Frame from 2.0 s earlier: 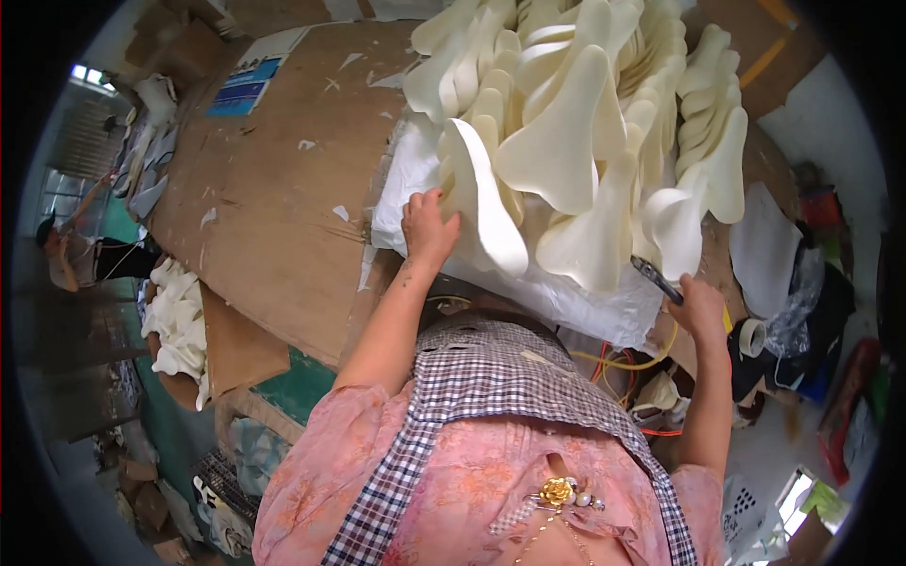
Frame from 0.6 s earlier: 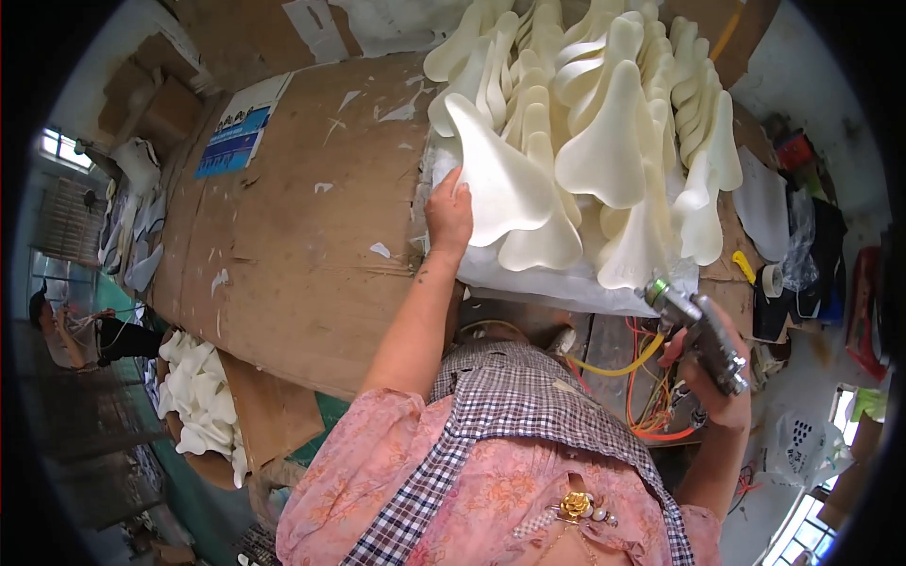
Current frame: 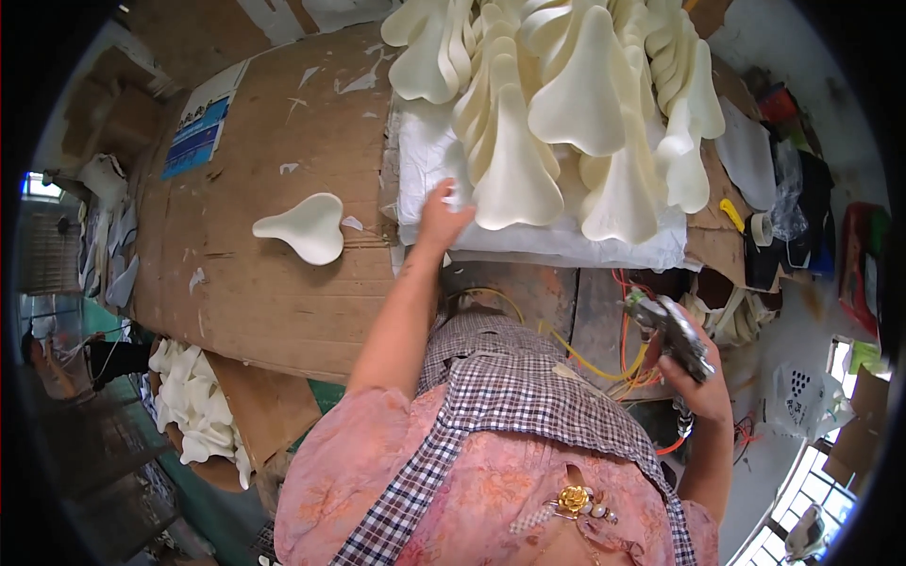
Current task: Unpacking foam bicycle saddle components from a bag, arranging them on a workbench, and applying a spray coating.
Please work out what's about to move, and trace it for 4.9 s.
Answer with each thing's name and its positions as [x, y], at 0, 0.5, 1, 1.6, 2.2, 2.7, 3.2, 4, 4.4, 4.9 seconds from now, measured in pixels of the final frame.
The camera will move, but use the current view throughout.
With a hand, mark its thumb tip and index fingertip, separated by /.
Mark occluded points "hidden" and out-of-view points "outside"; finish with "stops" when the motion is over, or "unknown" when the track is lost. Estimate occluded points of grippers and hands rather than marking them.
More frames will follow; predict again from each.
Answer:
metal spray gun: [677, 335] [731, 360] [722, 361] [672, 329] [761, 315] [775, 304] [721, 275] [699, 208] [740, 207] [783, 270]
pair of cream foam saddles: [515, 170] [516, 172] [543, 76] [313, 161] [288, 148] stops
small stack of cream foam saddles: hidden hidden [538, 150] [538, 150] [519, 129] [594, 63] [500, 77] [346, 200] stops
cream foam saddle: [582, 96] [582, 96] [582, 96] [582, 96] [582, 96] hidden hidden hidden [563, 98] [572, 97]
left hand: [458, 206]/[440, 181] [477, 206]/[464, 181] [502, 117]/[498, 98] [323, 192]/[306, 193] [481, 162]/[467, 150] [547, 84]/[548, 68] [448, 96]/[445, 87] [573, 51]/[558, 15] [523, 88]/[516, 74] [539, 103]/[525, 87]
right hand: [659, 363]/[666, 302] [709, 389]/[731, 324] [703, 384]/[731, 329] [655, 355]/[669, 302] [735, 349]/[761, 287] [749, 320]/[770, 267] [702, 290]/[716, 247] [695, 224]/[688, 218] [739, 234]/[730, 188] [767, 294]/[770, 248]

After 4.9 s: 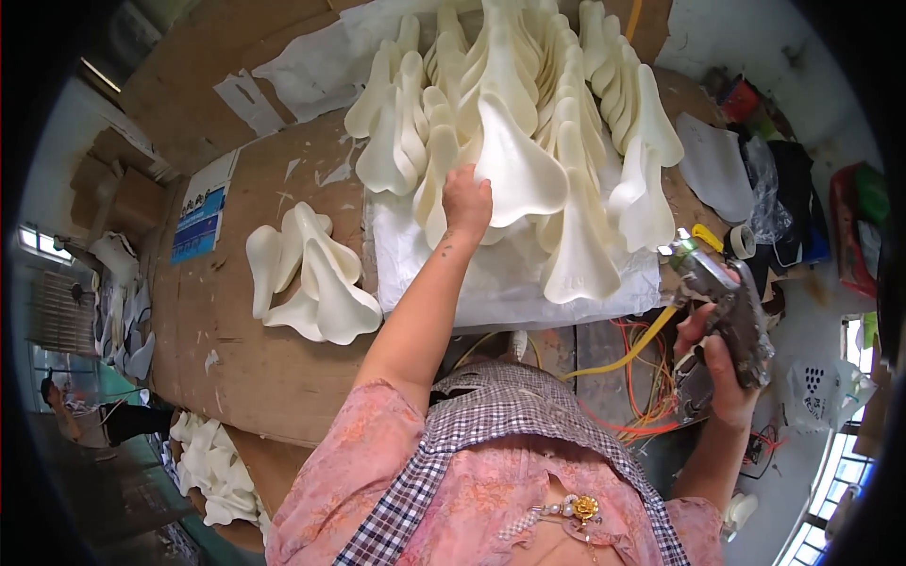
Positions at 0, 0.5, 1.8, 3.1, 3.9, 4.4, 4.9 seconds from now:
metal spray gun: [728, 308] [715, 299] [647, 283] [727, 224] [672, 202] [612, 179] [693, 218]
cream foam saddle: [515, 170] [421, 122] [267, 263] stops
small stack of cream foam saddles: [473, 223] [473, 223] [463, 195] [464, 189] [480, 87] [284, 349] [289, 344]
left hand: [488, 182]/[473, 168] [417, 148]/[420, 136] [453, 234]/[437, 221] [440, 215]/[433, 202] [450, 125]/[425, 114] [277, 345]/[262, 364] [477, 93]/[473, 86]
right hand: [706, 342]/[714, 287] [688, 328]/[705, 262] [621, 314]/[640, 255] [705, 240]/[721, 197] [666, 221]/[657, 185] [598, 206]/[598, 167] [680, 255]/[686, 199]

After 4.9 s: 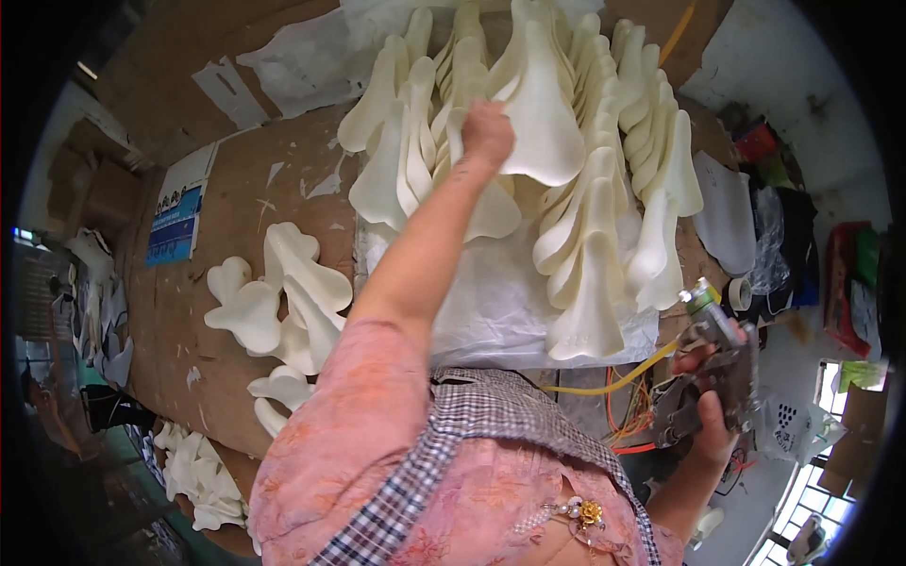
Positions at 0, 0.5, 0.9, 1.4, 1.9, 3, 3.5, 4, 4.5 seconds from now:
metal spray gun: [725, 357] [687, 356] [718, 347] [717, 348] [767, 249] [559, 228] [531, 289] [534, 316] [508, 321]
cream foam saddle: [539, 125] [385, 174] [476, 189] hidden hidden hidden hidden hidden hidden
stack of cream foam saddles: [491, 209] [491, 209] [509, 166] [527, 121] [484, 129] [219, 299] [220, 361] stops
small stack of cream foam saddles: [382, 181] [382, 181] [382, 181] [382, 181] [382, 181] [382, 181] [382, 181] [391, 176] [337, 179]
left hand: [503, 118]/[499, 108] [353, 194]/[355, 183] [458, 217]/[434, 194] [472, 178]/[475, 146] [445, 182]/[444, 148] [238, 327]/[232, 327] [211, 282]/[181, 286] [390, 208]/[378, 177] [333, 198]/[329, 186]
right hand: [704, 397]/[722, 326] [670, 393]/[681, 325] [695, 373]/[712, 311] [704, 376]/[716, 322] [758, 275]/[764, 215] [545, 267]/[537, 209] [522, 331]/[518, 261] [511, 351]/[525, 282] [488, 359]/[508, 287]

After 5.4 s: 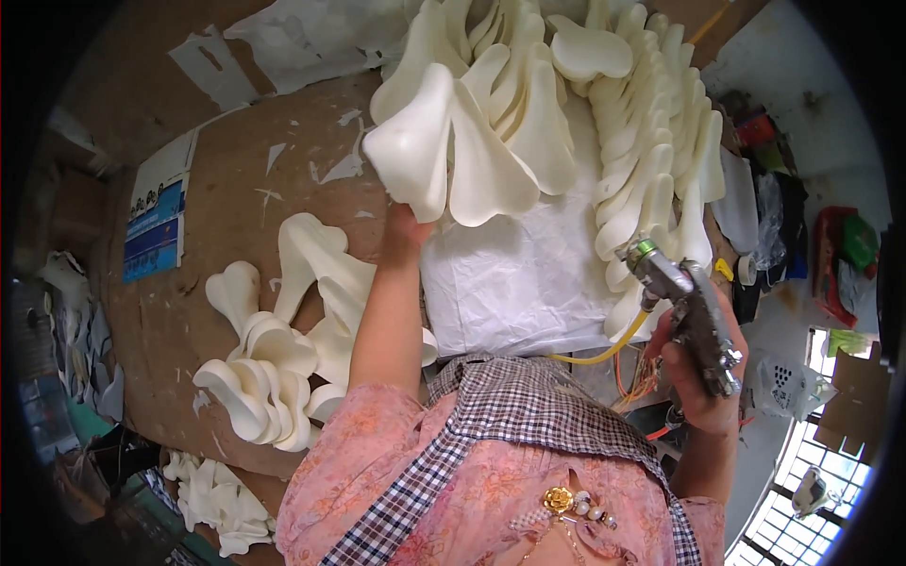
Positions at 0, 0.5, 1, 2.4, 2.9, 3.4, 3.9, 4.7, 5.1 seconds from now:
metal spray gun: [694, 314] [722, 293] [641, 231] [632, 210] [666, 145] [701, 143] [720, 125] [650, 151] [609, 147]
small stack of cream foam saddles: [446, 153] [495, 152] [291, 293] hidden hidden hidden hidden hidden hidden
small stack of cream foam saddles: [408, 71] [408, 71] [408, 71] [383, 92] [413, 92] [403, 69] [448, 73] [470, 42] [298, 94]
left hand: [404, 173]/[432, 161] [479, 184]/[476, 177] [281, 317]/[241, 330] [351, 108]/[322, 97] [388, 111]/[384, 106] [374, 89]/[375, 89] [422, 93]/[400, 71] [443, 48]/[446, 34] [276, 137]/[264, 132]
right hand: [660, 352]/[680, 285] [703, 325]/[695, 285] [627, 259]/[620, 210] [612, 256]/[613, 179] [652, 174]/[653, 120] [668, 168]/[679, 120] [707, 146]/[708, 111] [637, 166]/[646, 142] [609, 170]/[595, 141]

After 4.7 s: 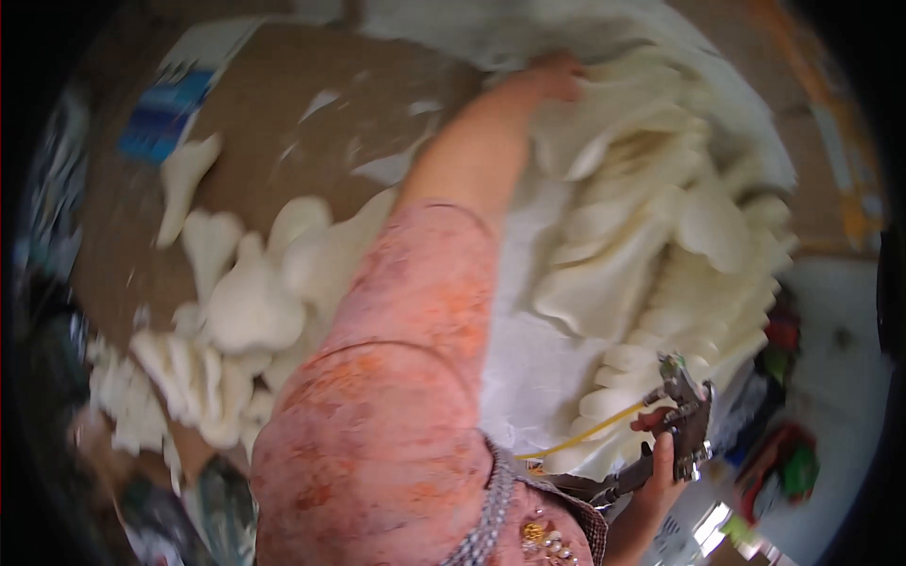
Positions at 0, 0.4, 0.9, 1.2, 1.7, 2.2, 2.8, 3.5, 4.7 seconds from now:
metal spray gun: [688, 417] [661, 386] [707, 452] [729, 512] [685, 547] [624, 563] outside [635, 525] [585, 480]
small stack of cream foam saddles: [602, 113] [299, 165] hidden hidden hidden hidden hidden hidden hidden
cream foam saddle: [711, 224] [711, 224] [711, 224] [711, 224] [704, 253] [577, 277] [589, 276] [567, 292] hidden
left hand: [571, 102]/[583, 86] [322, 133]/[314, 109] [215, 109]/[194, 104] [684, 172]/[672, 168] [692, 220]/[692, 201] [517, 275]/[522, 251] [550, 277]/[548, 242] [521, 286]/[544, 246] [295, 397]/[236, 397]
right hand: [666, 437]/[692, 391] [643, 411]/[654, 363] [684, 471]/[719, 415] [713, 532]/[728, 493] outside/[697, 521] outside/[633, 539] outside/[631, 550] [616, 537]/[643, 503] [568, 494]/[578, 468]

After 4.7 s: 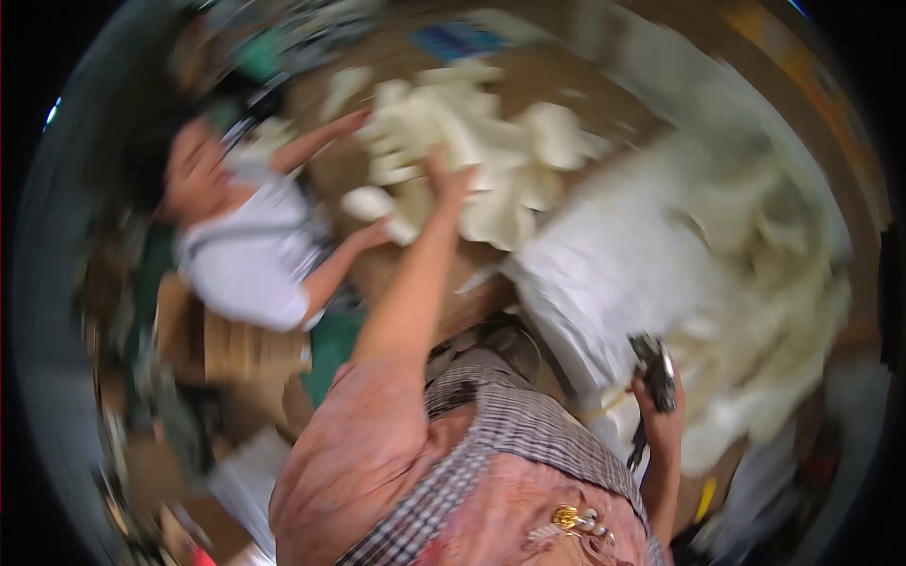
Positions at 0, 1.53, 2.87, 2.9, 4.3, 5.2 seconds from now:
metal spray gun: [655, 371] outside outside outside [683, 541] [662, 547]
small stack of cream foam saddles: hidden [703, 354] [685, 358] [685, 358] hidden hidden
pair of cream foam saddles: hidden hidden hidden hidden [699, 335] [713, 358]
left hand: [478, 168]/[437, 146] [709, 394]/[725, 366] [657, 354]/[672, 322] [656, 353]/[672, 321] [661, 299]/[667, 265] [685, 340]/[697, 328]
right hand: [633, 385]/[652, 351] outside outside outside [666, 548]/[695, 523] [646, 544]/[680, 532]

